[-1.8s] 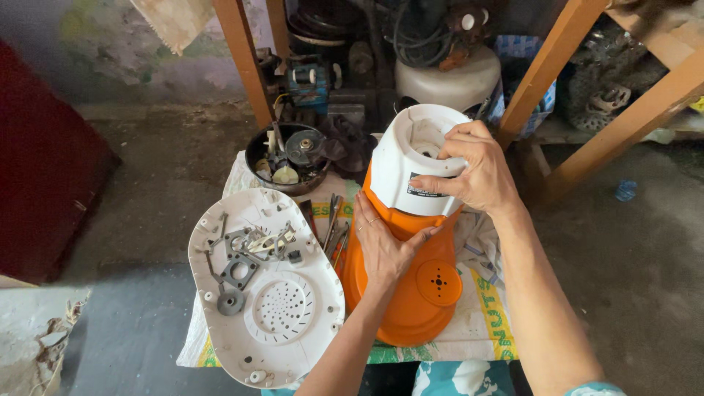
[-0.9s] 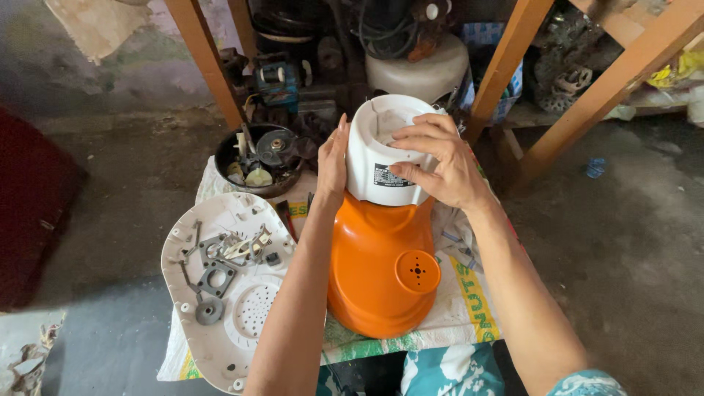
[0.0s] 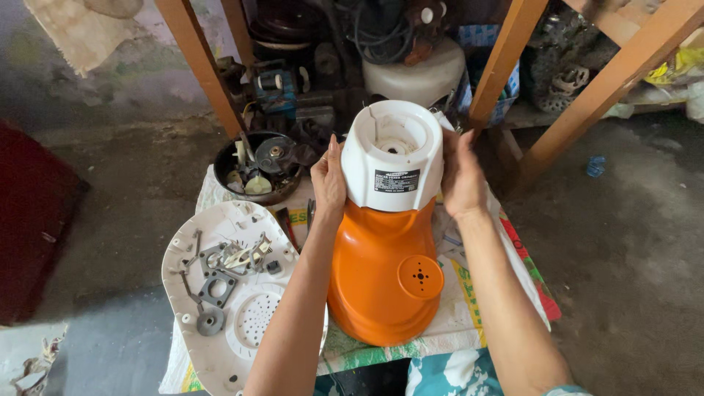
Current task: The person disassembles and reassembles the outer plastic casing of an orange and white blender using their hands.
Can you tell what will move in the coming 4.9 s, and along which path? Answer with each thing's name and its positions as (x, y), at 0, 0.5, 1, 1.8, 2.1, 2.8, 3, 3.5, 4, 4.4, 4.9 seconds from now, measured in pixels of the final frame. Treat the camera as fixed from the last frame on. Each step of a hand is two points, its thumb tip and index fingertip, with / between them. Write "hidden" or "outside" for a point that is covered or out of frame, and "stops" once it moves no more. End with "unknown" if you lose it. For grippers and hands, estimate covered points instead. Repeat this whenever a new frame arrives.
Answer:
white blender top housing: (393, 154) (394, 155) (394, 156) (395, 155) (395, 156) (393, 154) (389, 154) (385, 152) (412, 157) stops
left hand: (332, 142)/(348, 141) (368, 132)/(365, 124) (364, 136)/(359, 131) (362, 135)/(357, 139) (365, 137)/(359, 138) (363, 136)/(364, 126) (357, 139)/(365, 132) (344, 140)/(357, 139) (434, 156)/(383, 83) (433, 175)/(399, 111) (445, 182)/(387, 108)
right hand: (472, 132)/(432, 120) (439, 140)/(424, 131) (436, 143)/(422, 131) (439, 142)/(421, 132) (441, 143)/(422, 132) (440, 143)/(422, 129) (442, 147)/(419, 138) (446, 190)/(435, 163) (454, 202)/(429, 191) (444, 203)/(426, 193) (441, 198)/(434, 182)

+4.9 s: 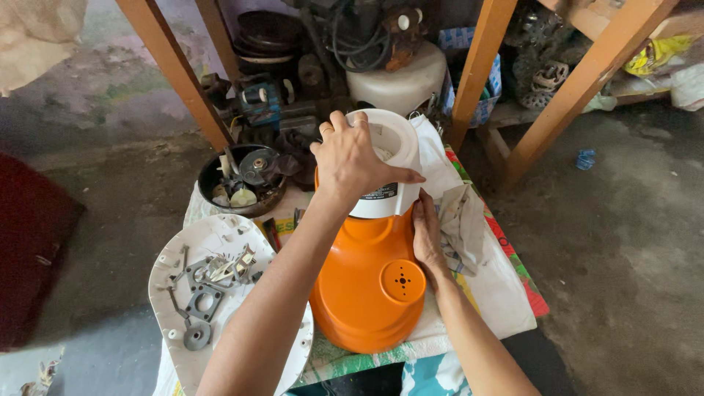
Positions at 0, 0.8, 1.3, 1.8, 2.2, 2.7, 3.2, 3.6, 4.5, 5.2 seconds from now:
white blender top housing: (381, 163) (373, 159) (366, 163) (366, 164) (365, 165) (352, 166) (353, 169) stops
left hand: (416, 186)/(356, 117) (348, 160)/(317, 135) (310, 164)/(322, 149) (304, 162)/(322, 152) (304, 163)/(321, 154) (304, 177)/(313, 166) (301, 192)/(318, 183) (305, 193)/(317, 188) stops
right hand: (419, 202)/(413, 186) (428, 175)/(416, 156) (423, 173)/(409, 154) (423, 169)/(406, 162) (423, 159)/(411, 150) (346, 157)/(374, 108) (324, 182)/(375, 118) (338, 193)/(342, 118) (343, 203)/(342, 115) (348, 207)/(340, 117)

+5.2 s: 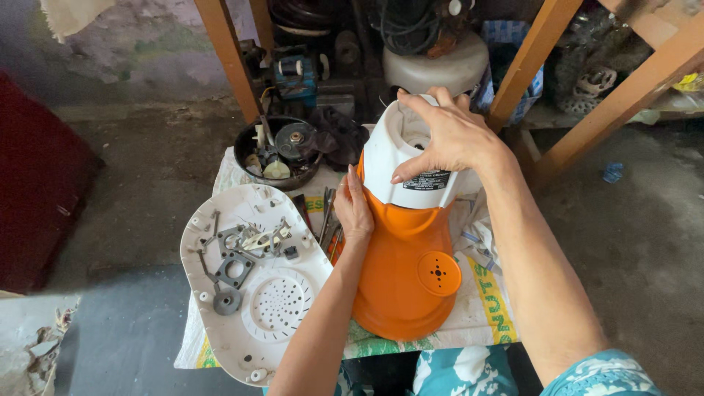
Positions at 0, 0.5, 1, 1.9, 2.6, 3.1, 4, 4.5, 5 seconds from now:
left hand: (350, 170)/(361, 172) (355, 171)/(359, 165) (356, 168)/(357, 161) (354, 169)/(357, 153) (397, 137)/(390, 117) (393, 133)/(394, 124) (365, 130)/(379, 125) (391, 131)/(380, 124) (389, 132)/(382, 130)
right hand: (402, 189)/(403, 94) (402, 188)/(405, 91) (396, 184)/(401, 88) (393, 185)/(403, 90) (432, 157)/(453, 94) (457, 137)/(448, 123) (421, 260)/(452, 207) (438, 234)/(456, 227) (418, 261)/(452, 229)

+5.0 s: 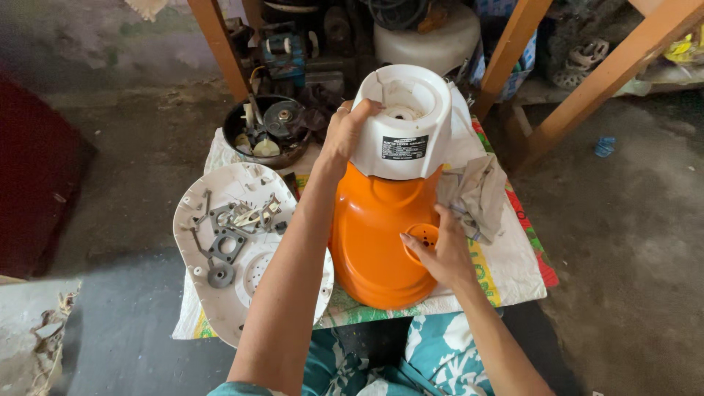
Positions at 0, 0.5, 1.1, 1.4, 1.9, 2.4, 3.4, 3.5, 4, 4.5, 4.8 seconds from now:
white blender top housing: (401, 121) (364, 103) (307, 124) (326, 153) (350, 185) (354, 175) (332, 155) stops
orange blender body: (385, 233) (388, 225) (424, 209) (443, 210) (465, 122) (494, 149) (406, 189) (407, 189) (440, 179) (442, 180) (449, 178)
left hand: (372, 107)/(367, 106) (315, 97)/(335, 90) (264, 135)/(274, 128) (297, 154)/(285, 137) (328, 170)/(318, 155) (319, 164)/(318, 148) (344, 171)/(315, 151) (380, 194)/(334, 154) (363, 202)/(368, 133) (370, 181)/(376, 124) (387, 181)/(388, 135)
right hand: (403, 232)/(436, 202) (443, 210)/(432, 209) (477, 219)/(468, 211) (494, 226)/(486, 210) (481, 192)/(509, 169) (508, 189)/(532, 176) (357, 265)/(378, 228) (369, 260)/(388, 231) (475, 213)/(484, 200) (469, 224)/(475, 209) (480, 225)/(482, 213)

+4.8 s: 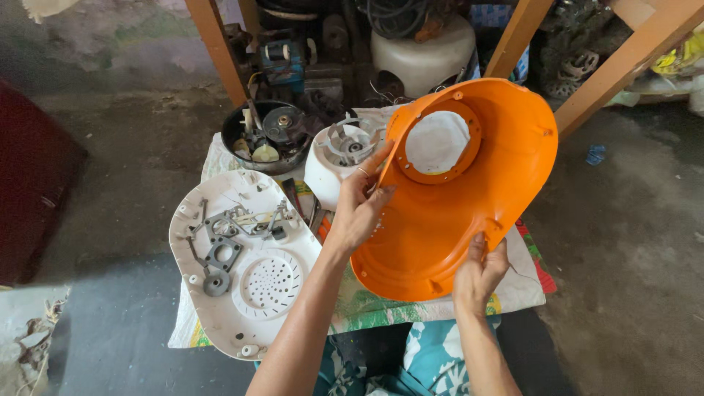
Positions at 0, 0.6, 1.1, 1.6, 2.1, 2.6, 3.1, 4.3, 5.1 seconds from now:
orange blender body: (449, 189) (417, 204) (421, 201) (413, 199) stops
metal motor bracket with brush holders: (260, 221) (260, 221) (260, 221) (260, 221) (264, 207) (328, 164) (328, 184) (334, 122) (326, 145)
left hand: (387, 192)/(389, 146) (355, 192)/(352, 178) (317, 225)/(308, 203) (269, 250)/(225, 227) (281, 252)/(257, 229) (287, 246)/(272, 231) (327, 207)/(318, 191) (304, 242)/(294, 229) (208, 259)/(206, 259)
right hand: (479, 236)/(481, 224) (453, 239)/(462, 233) (442, 235)/(487, 216) (374, 243)/(394, 218) (293, 230)/(285, 216) (345, 188)/(343, 186) (349, 204)/(343, 198) (342, 155)/(356, 113) (346, 185)/(350, 161)

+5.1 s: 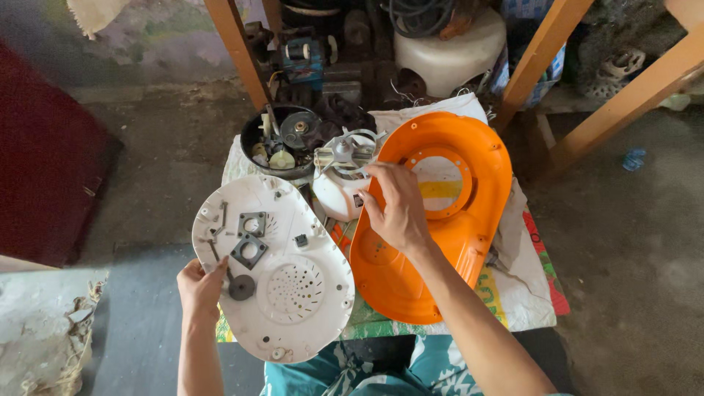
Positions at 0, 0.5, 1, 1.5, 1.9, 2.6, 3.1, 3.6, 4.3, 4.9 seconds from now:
white vented base cover: (273, 267) (300, 271) (307, 280) (298, 300) (288, 296) (256, 296) (264, 289) (281, 271) (369, 217) (412, 229)
grey square mounting plate: (249, 251) (249, 251) (274, 256) (274, 258) (293, 247) stops
grey square mounting plate: (252, 224) (252, 224) (286, 219) (288, 239) (304, 235) (288, 233) (288, 233) (288, 233) hidden hidden
left hand: (226, 257)/(224, 257) (235, 235)/(243, 234) (244, 242)/(250, 237) (237, 256)/(244, 251) (237, 240)/(238, 236) (202, 240)/(210, 239) (215, 236)/(214, 228) (204, 200)/(223, 196) (272, 205)/(273, 198) (318, 269)/(313, 266)
right hand: (363, 193)/(368, 169) (350, 226)/(359, 204) (279, 266)/(284, 189) (282, 257)/(287, 213) (297, 247)/(309, 222) outside/(272, 335) outside/(265, 337) (303, 363)/(288, 339) (429, 259)/(431, 219) (502, 184)/(520, 157)

